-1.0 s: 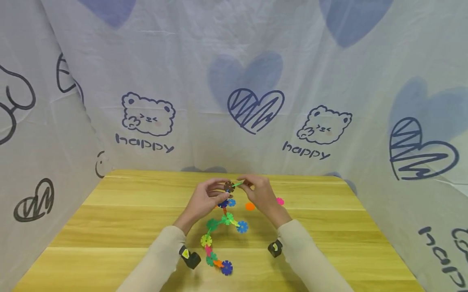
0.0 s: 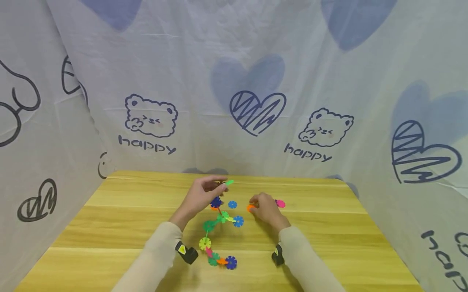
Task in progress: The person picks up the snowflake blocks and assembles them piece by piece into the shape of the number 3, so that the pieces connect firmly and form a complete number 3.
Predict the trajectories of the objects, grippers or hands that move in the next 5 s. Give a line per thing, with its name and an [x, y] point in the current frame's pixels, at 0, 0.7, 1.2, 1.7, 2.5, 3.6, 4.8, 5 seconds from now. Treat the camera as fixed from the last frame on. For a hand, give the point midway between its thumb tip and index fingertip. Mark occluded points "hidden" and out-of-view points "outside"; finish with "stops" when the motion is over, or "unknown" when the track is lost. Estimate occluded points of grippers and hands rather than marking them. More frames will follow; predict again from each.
multicolored snowflake block assembly: [223, 217] [223, 217] [224, 218] [225, 220] [225, 219] [234, 219] stops
orange snowflake block: [251, 208] [250, 196] [243, 182] [241, 183] [239, 185] [235, 177] [227, 180] [226, 180]
right hand: [247, 203] [246, 192] [241, 177] [238, 176] [237, 178] [235, 176] [275, 199] [275, 201]

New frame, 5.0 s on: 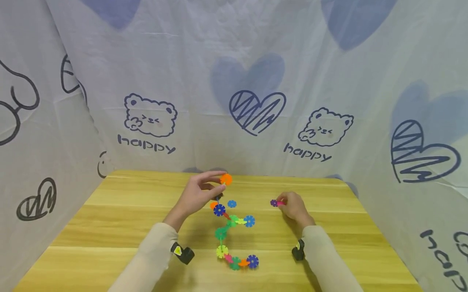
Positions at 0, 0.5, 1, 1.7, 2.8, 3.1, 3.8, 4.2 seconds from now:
multicolored snowflake block assembly: [233, 220] [234, 222] [236, 223] [236, 223] [236, 229] [238, 229] [239, 232] [234, 229]
orange snowflake block: [226, 179] [228, 180] [229, 181] [230, 181] [231, 185] [232, 185] [229, 189] [223, 188]
pink snowflake block: [280, 203] [275, 195] [255, 183] [244, 181] [240, 185] [241, 185] [238, 187] [233, 185]
right hand: [274, 201] [270, 192] [251, 181] [241, 180] [238, 182] [239, 183] [238, 185] [256, 189]

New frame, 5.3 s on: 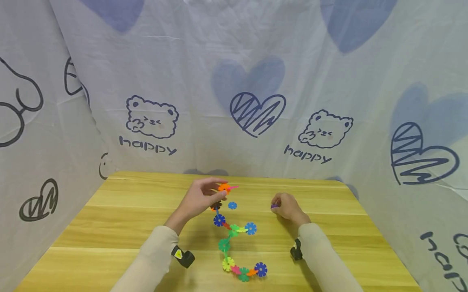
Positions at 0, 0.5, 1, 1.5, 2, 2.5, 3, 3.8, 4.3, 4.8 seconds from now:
multicolored snowflake block assembly: [234, 230] [234, 231] [231, 231] [230, 232] [230, 232] [230, 233] [230, 235] [227, 235] [228, 237] [229, 239]
orange snowflake block: [224, 189] [224, 189] [223, 191] [224, 191] [224, 191] [224, 192] [225, 194] [222, 193] [217, 193] [211, 205]
pink snowflake block: [234, 187] [233, 188] [232, 190] [233, 191] [232, 191] [232, 192] [232, 193] [230, 191] [226, 193] [218, 196]
purple snowflake block: [275, 207] [273, 200] [256, 189] [241, 189] [241, 189] [241, 190] [240, 191] [236, 190] [232, 191] [225, 193]
right hand: [269, 204] [268, 196] [252, 184] [239, 184] [238, 185] [238, 185] [236, 186] stops

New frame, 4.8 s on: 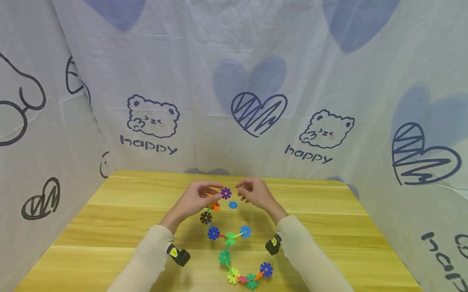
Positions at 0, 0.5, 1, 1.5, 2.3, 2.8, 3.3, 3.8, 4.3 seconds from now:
light blue snowflake block: [233, 205] [233, 205] [235, 209] [242, 209] [242, 198] [237, 197] [236, 195] stops
right hand: [235, 187] [234, 201] [232, 206] [237, 206] [240, 195] [236, 195] [236, 196] [234, 196] [232, 195]

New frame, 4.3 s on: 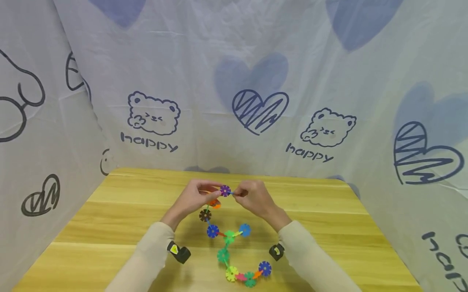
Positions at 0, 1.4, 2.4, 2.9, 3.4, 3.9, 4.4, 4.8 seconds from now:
multicolored snowflake block assembly: [230, 237] [221, 241] [212, 249] [215, 249] [221, 243] [224, 239] [227, 240] [228, 239]
light green snowflake block: hidden hidden [184, 227] [187, 226] [194, 221] [196, 219] stops
orange snowflake block: [211, 200] [199, 211] [187, 218] [190, 217] [195, 213] [197, 211] stops
purple snowflake block: [225, 191] [211, 200] [200, 207] [202, 206] [207, 201] stops
light blue snowflake block: [234, 194] [221, 202] [209, 209] [212, 208] [216, 202] stops
orange snowflake block: [216, 205] [216, 205] [217, 207] [224, 208] [229, 199] stops
left hand: [222, 188] [210, 196] [200, 204] [203, 201] [206, 197] stops
right hand: [232, 193] [228, 196] [215, 205] [223, 202] [225, 193] stops

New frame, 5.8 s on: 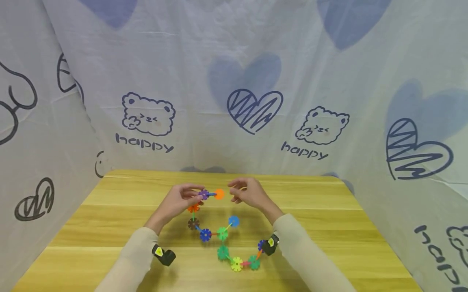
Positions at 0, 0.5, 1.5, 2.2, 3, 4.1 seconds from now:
multicolored snowflake block assembly: [222, 234] [220, 227] [218, 218] [211, 203] [222, 204] [234, 218]
light green snowflake block: [193, 216] [189, 213] [187, 213] [180, 193] [202, 178] [235, 195]
orange snowflake block: [194, 208] [188, 205] [184, 206] [175, 192] [194, 179] [229, 192]
pink snowflake block: hidden hidden [184, 197] [179, 186] [189, 184] [223, 192]
purple snowflake block: [204, 195] [197, 191] [188, 193] [182, 187] [186, 192] [217, 194]
light blue snowflake block: [212, 195] [205, 191] [195, 191] [186, 187] [185, 199] [213, 199]
orange snowflake block: [219, 195] [212, 190] [202, 189] [192, 189] [186, 206] [210, 203]
left hand: [203, 191] [197, 188] [189, 188] [182, 180] [192, 185] [214, 191]
right hand: [227, 187] [233, 198] [239, 229] [239, 209] [251, 201] [251, 237]

